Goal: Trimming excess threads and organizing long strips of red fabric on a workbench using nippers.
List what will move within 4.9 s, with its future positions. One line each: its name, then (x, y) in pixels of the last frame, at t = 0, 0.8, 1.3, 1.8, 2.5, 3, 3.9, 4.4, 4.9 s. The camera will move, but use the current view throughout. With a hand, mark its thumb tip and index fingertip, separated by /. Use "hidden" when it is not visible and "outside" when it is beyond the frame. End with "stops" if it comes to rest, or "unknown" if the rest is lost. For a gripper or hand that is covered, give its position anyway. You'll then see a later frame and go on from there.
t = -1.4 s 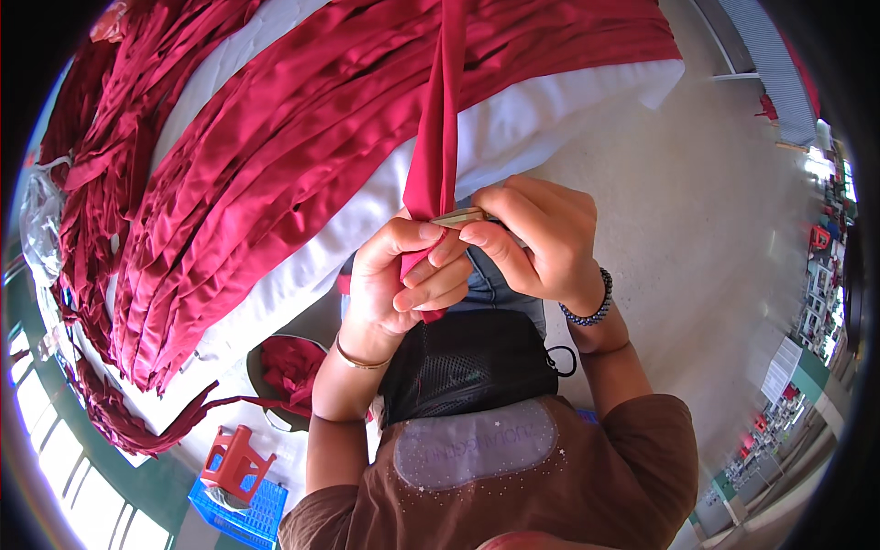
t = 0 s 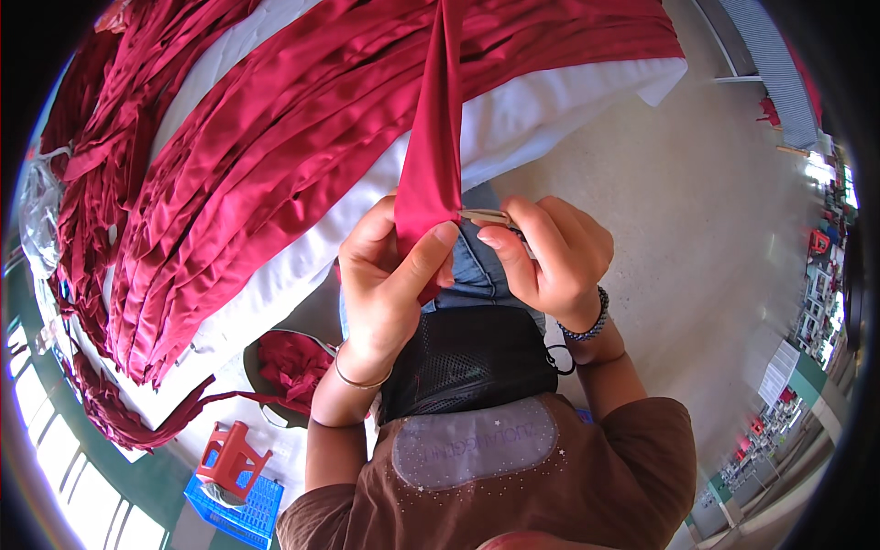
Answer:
long red fabric strip: (432, 158) (424, 168) (425, 171) (430, 174) (410, 222) (414, 234) (404, 237) (399, 232) (397, 232)
metal thread nippers: (495, 219) (492, 234) (480, 225) (478, 228) (467, 292) (474, 260) (511, 307) (449, 303) (454, 308)
left hand: (445, 233)/(441, 212) (425, 237)/(424, 215) (427, 245)/(425, 218) (431, 249)/(431, 221) (404, 315)/(412, 289) (408, 322)/(420, 292) (395, 320)/(409, 304) (395, 310)/(391, 279) (392, 312)/(389, 282)
right hand: (480, 233)/(512, 203) (468, 246)/(494, 216) (464, 245)/(491, 219) (471, 240)/(490, 219) (445, 305)/(467, 272) (439, 298)/(440, 243) (459, 334)/(464, 315) (436, 323)/(467, 285) (436, 323)/(469, 290)

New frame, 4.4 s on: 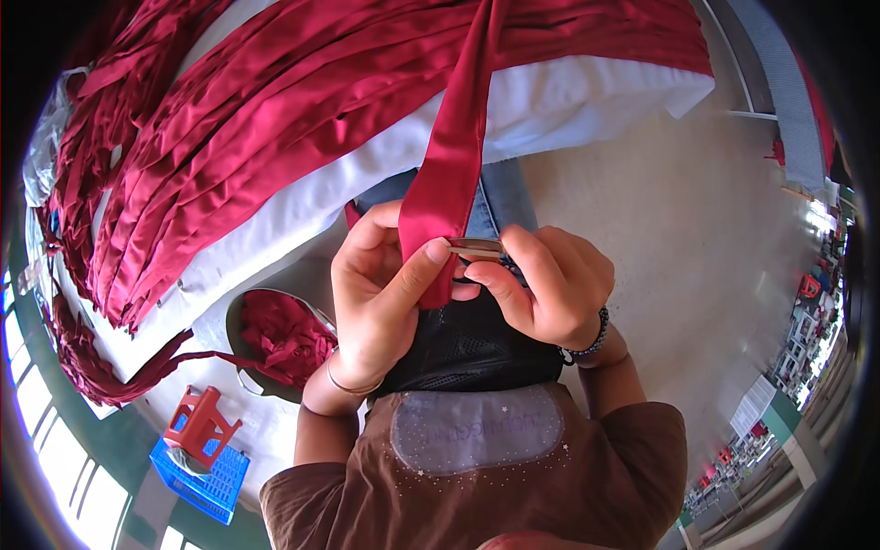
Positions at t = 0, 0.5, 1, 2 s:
metal thread nippers: (487, 249) (492, 254) (497, 248) (461, 246)
left hand: (433, 245)/(432, 213) (429, 247)/(429, 216) (417, 234)/(435, 197) (416, 232)/(446, 197)
right hand: (469, 269)/(509, 232) (471, 269)/(510, 238) (463, 262)/(501, 221) (448, 258)/(483, 228)

